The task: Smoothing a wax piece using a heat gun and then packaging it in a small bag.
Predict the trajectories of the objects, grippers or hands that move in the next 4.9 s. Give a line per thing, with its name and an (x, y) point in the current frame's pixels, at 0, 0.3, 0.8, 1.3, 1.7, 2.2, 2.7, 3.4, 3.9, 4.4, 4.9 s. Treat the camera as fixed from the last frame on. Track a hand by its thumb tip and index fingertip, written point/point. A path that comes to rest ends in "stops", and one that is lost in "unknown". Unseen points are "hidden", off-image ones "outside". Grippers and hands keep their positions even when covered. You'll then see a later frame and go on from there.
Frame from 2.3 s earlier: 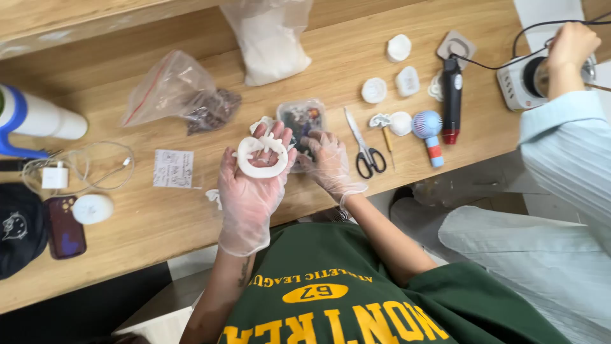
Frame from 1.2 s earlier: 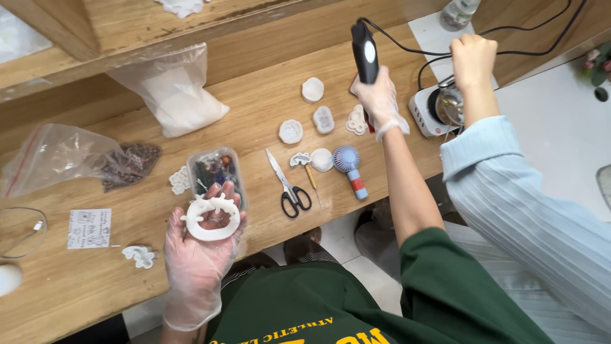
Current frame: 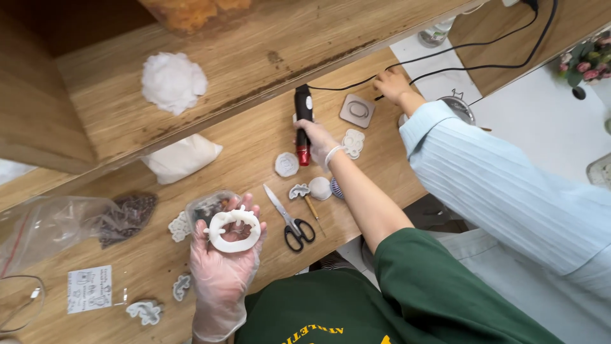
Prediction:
white wax ring: (234, 230) (250, 220) (254, 208) (240, 193) (244, 178) (236, 191) (233, 207) (238, 197) (243, 191) (234, 201) (230, 205)
black heat gun with red nozzle: (304, 124) (307, 114) (313, 106) (311, 97) (289, 107) (229, 154) (192, 179) (230, 159) (231, 154) (242, 160) (244, 176)
left hand: (197, 220)/(234, 200) (216, 211)/(249, 194) (222, 200)/(252, 183) (213, 187)/(238, 170) (217, 178)/(241, 157) (210, 193)/(232, 171) (255, 193)/(234, 188) (210, 197)/(230, 176) (211, 192)/(236, 172) (204, 204)/(227, 181) (199, 210)/(223, 185)
right hand: (295, 125)/(298, 125) (294, 118)/(299, 113) (294, 107)/(297, 106) (296, 95)/(294, 99) (288, 96)/(282, 92) (237, 140)/(226, 138) (200, 176)/(197, 174) (243, 125)/(238, 140) (247, 119)/(245, 119) (261, 114)/(250, 113) (257, 119)/(252, 110)

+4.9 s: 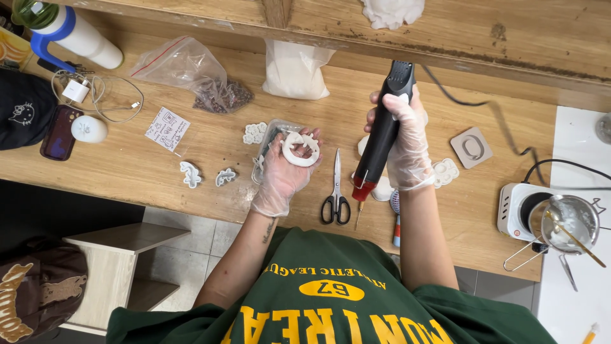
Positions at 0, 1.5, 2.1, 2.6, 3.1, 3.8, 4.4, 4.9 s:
white wax ring: (301, 149) (324, 160) (325, 156) (330, 156) (296, 147) (289, 139) (292, 139) (293, 142)
black heat gun with red nozzle: (385, 129) (389, 108) (397, 109) (394, 107) (379, 105) (334, 114) (331, 118) (317, 105)
left hand: (277, 134)/(307, 129) (313, 139)/(326, 142) (315, 148)/(317, 149) (318, 149)/(322, 150) (287, 140)/(289, 139) (291, 153)/(288, 124) (287, 152)/(287, 122) (285, 154)/(284, 124)
right hand: (394, 93)/(391, 83) (455, 67)/(408, 59) (456, 78)/(413, 65) (436, 90)/(415, 76) (425, 80)/(401, 65) (329, 110)/(343, 92) (324, 118)/(337, 99) (307, 106)/(319, 89)

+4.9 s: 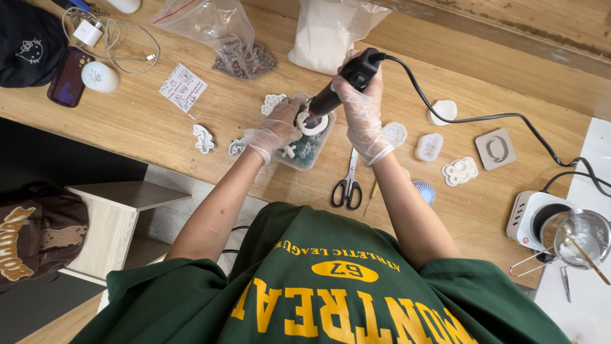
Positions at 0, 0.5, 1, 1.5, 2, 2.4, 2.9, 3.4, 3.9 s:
black heat gun with red nozzle: (345, 82) (343, 81) (355, 78) (370, 79) (360, 88) (351, 93) (350, 93) (381, 81) (403, 81)
small white wax figure: (289, 150) (289, 150) (288, 152) (294, 143) (301, 131) (293, 123) (298, 119) hidden hidden
left hand: (298, 132)/(301, 100) (279, 147)/(284, 133) (280, 156)/(282, 148) (318, 139)/(309, 131) (297, 138)/(294, 132) (289, 133)/(283, 125) (294, 129)/(285, 117) (317, 129)/(313, 116) (319, 128)/(315, 119)
right hand: (334, 82)/(349, 65) (333, 80)/(349, 57) (348, 75)/(365, 51) (363, 75)/(381, 54) (355, 83)/(369, 63) (345, 90)/(358, 67) (343, 89)/(354, 71) (377, 76)/(395, 55) (401, 72)/(420, 53)

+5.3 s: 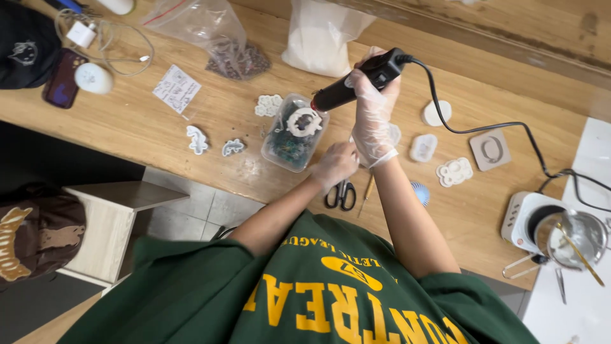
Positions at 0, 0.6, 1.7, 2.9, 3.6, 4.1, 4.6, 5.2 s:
black heat gun with red nozzle: (358, 81) (351, 81) (404, 88) (375, 81) (399, 83) (383, 79) (404, 84) (411, 84)
small white wax figure: hidden (271, 120) (318, 100) hidden hidden hidden hidden hidden
left hand: (359, 161)/(356, 155) (269, 133)/(273, 111) (320, 98)/(315, 97) (283, 109)/(297, 90) (315, 97)/(314, 92) (316, 97)/(317, 94) (322, 102)/(324, 106) (312, 105)/(324, 105)
right hand: (354, 75)/(373, 57) (346, 74)/(362, 56) (413, 76)/(432, 64) (376, 72)/(392, 56) (398, 75)/(421, 58) (377, 73)/(398, 57) (401, 74)/(423, 59) (413, 75)/(434, 61)

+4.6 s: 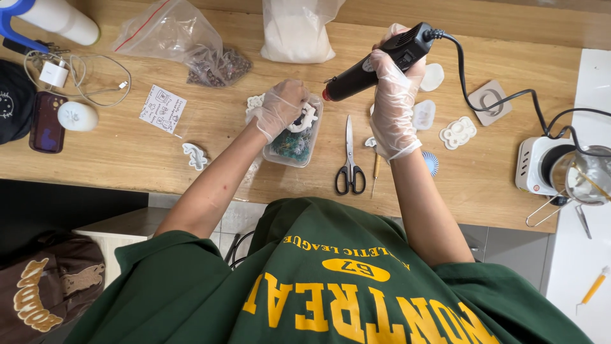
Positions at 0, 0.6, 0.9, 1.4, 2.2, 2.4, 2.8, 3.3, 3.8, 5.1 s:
black heat gun with red nozzle: (378, 64) (386, 63) (395, 72) (388, 93) (346, 73) (345, 75) (349, 82) (342, 85) (374, 80) (372, 79)
left hand: (302, 98)/(304, 101) (292, 102)/(304, 100) (305, 131)/(300, 95) (376, 148)/(355, 116) (293, 112)/(295, 98) (303, 153)/(298, 102) (290, 143)/(298, 106) (298, 152)/(282, 96) (290, 149)/(271, 101) (282, 157)/(263, 120)
right hand: (373, 55)/(392, 35) (385, 53)/(403, 36) (412, 40)/(425, 32) (418, 58)/(399, 58) (358, 47)/(365, 33) (357, 51)/(362, 37) (358, 61)/(366, 47) (348, 65)/(355, 48) (406, 46)/(401, 37) (378, 70)/(387, 55)

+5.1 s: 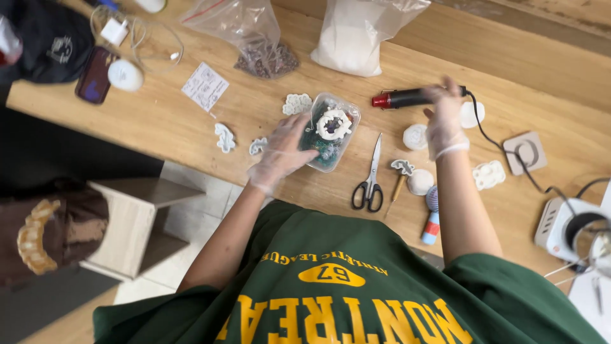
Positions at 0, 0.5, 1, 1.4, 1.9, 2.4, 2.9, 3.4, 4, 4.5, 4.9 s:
needle tool with yellow handle: (397, 190) (397, 190) (397, 190) (397, 190) (397, 190) (397, 190) (397, 190) (397, 190) (402, 183) (413, 169) (377, 147)
left hand: (315, 152)/(305, 112) (322, 139)/(340, 102) (314, 141)/(329, 102) (306, 137)/(305, 129) (307, 150)/(308, 146) (337, 110)/(340, 96) (336, 113)/(341, 100) (334, 112)/(338, 102) (250, 124)/(254, 122) (272, 125)/(278, 122) (309, 128)/(312, 119)
right hand: (427, 89)/(438, 76) (345, 131)/(351, 105) (334, 131)/(338, 108) (340, 115)/(337, 104) (344, 119)/(336, 106) (357, 128)/(360, 124) (342, 137)/(340, 134) (344, 142)/(346, 134) (397, 189)/(408, 188) (407, 161)/(409, 164) (377, 145)/(381, 145)

